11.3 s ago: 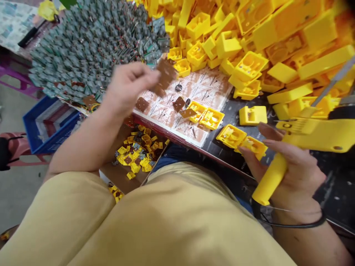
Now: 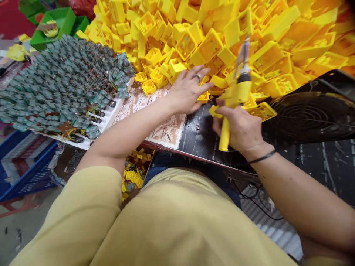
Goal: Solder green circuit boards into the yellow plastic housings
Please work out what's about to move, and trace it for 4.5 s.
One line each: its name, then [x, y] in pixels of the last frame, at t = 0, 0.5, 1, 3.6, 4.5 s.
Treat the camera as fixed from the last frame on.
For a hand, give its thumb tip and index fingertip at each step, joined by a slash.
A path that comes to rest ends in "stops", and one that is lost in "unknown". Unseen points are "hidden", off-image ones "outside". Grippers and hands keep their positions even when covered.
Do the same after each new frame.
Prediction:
yellow soldering gun: hidden [257, 119] [249, 129] [234, 127] [213, 109]
yellow plastic housing: hidden [187, 123] [190, 128] [200, 139] [200, 139]
yellow plastic housing: hidden [225, 141] [222, 142] [212, 146] hidden
yellow plastic housing: hidden [175, 115] [159, 118] [182, 133] [182, 133]
left hand: [196, 102]/[208, 90] [180, 124]/[185, 121] [193, 136]/[195, 126] [162, 98]/[159, 101] [156, 104]/[169, 99]

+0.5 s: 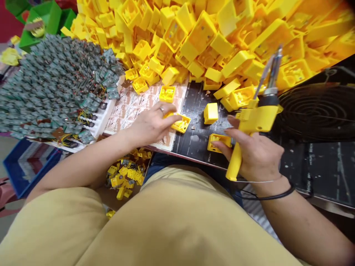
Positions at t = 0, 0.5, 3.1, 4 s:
yellow soldering gun: [256, 120] [247, 130] [229, 129] [204, 110]
yellow plastic housing: [181, 123] [185, 128] [196, 140] [196, 140]
yellow plastic housing: [220, 143] [217, 144] [206, 148] hidden
yellow plastic housing: [168, 115] [151, 119] [177, 134] [177, 134]
left hand: [173, 126]/[179, 121] [187, 137]/[190, 125] [153, 97]/[151, 100] [147, 105]/[161, 98]
right hand: [213, 141]/[223, 134] [210, 153]/[220, 141] [202, 146]/[208, 135] [180, 142]/[182, 129]

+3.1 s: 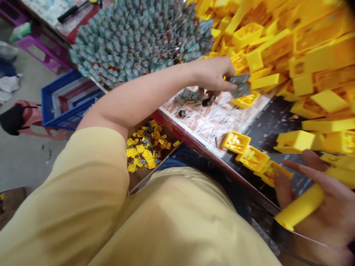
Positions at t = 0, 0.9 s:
yellow soldering gun: [339, 171] [330, 135]
left hand: [235, 90]/[225, 92] [226, 95]/[242, 95]
right hand: [267, 169]/[289, 161] [248, 152]/[274, 142]

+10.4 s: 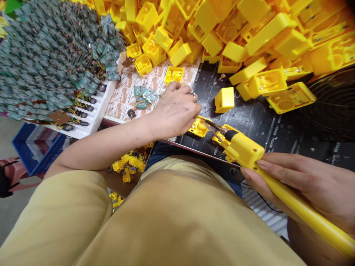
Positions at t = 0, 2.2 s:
yellow soldering gun: [244, 150] [286, 116]
left hand: [193, 115]/[187, 119] [189, 123]/[188, 127]
right hand: [255, 166]/[250, 160] [235, 144]/[252, 130]

